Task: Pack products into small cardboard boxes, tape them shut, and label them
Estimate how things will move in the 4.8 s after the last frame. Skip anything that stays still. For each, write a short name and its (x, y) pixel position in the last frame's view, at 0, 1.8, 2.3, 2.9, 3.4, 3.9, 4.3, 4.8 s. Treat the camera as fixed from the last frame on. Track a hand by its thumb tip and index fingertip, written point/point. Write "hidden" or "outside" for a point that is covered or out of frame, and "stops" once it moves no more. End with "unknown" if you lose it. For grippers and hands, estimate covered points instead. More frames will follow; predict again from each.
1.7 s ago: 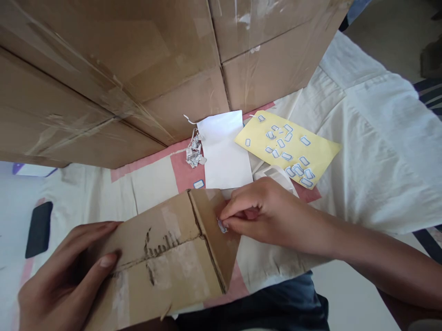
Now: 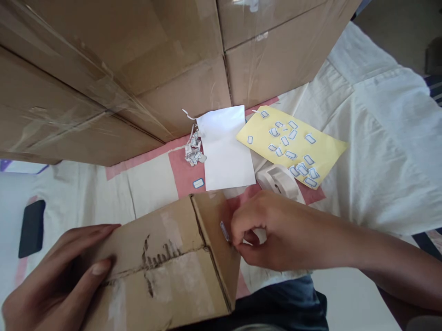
taped cardboard box with black scribbles: (164, 262) (129, 300) outside outside (383, 7) stops
small white label sticker: (224, 231) (215, 275) (316, 122) (387, 14) (388, 10) stops
purple tissue pack: (22, 166) (22, 166) (22, 166) (22, 166) (22, 166) (12, 150) outside outside
right hand: (245, 247)/(252, 258) (229, 321)/(170, 200) unknown

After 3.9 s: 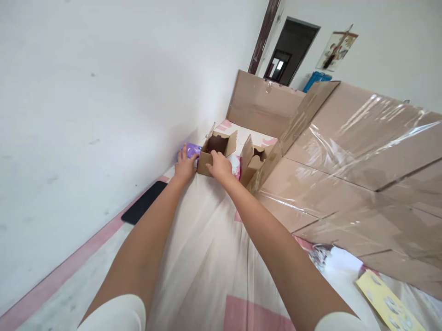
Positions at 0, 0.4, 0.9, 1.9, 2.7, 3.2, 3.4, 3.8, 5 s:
small cardboard box with loose flaps: (215, 154) (215, 157) (276, 264) outside outside outside outside outside outside
purple tissue pack: (191, 153) (185, 158) (180, 294) outside outside outside outside outside outside
left hand: (195, 169)/(197, 156) (190, 168)/(191, 157) outside/(207, 321) outside outside/(384, 314) outside/(349, 287) outside/(343, 302) outside outside/(286, 287)
right hand: (208, 165)/(210, 156) (206, 168)/(207, 167) outside outside outside outside outside outside outside

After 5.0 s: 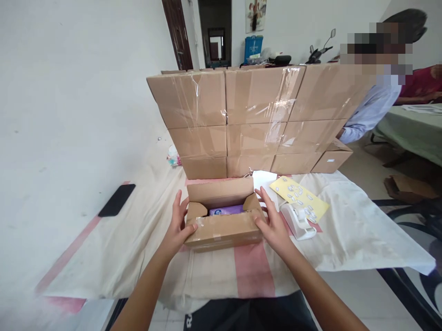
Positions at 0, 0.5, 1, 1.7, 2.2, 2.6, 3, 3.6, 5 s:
strip of clear tape: hidden hidden hidden hidden hidden hidden (314, 229) (315, 240) (311, 239)
left hand: (195, 220)/(177, 192) (198, 223)/(205, 217) (206, 233)/(204, 215) (311, 241)/(307, 205) (311, 241)/(305, 206) stops
right hand: (256, 216)/(261, 189) (259, 214)/(246, 212) (322, 225)/(315, 222) (310, 221)/(307, 227) (303, 221)/(305, 228) (303, 219)/(306, 229) (310, 224)/(321, 240) (312, 236)/(323, 252) (307, 237)/(322, 254)

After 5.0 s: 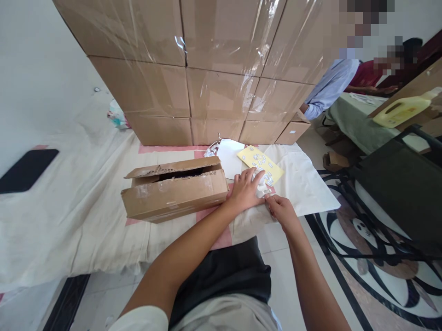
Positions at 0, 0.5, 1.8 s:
strip of clear tape: (267, 198) (271, 205) (188, 243)
left hand: (267, 197)/(263, 172) (270, 192)/(270, 177) (177, 241)/(181, 246)
right hand: (263, 196)/(273, 209) (282, 203)/(277, 216) (191, 231)/(195, 230)

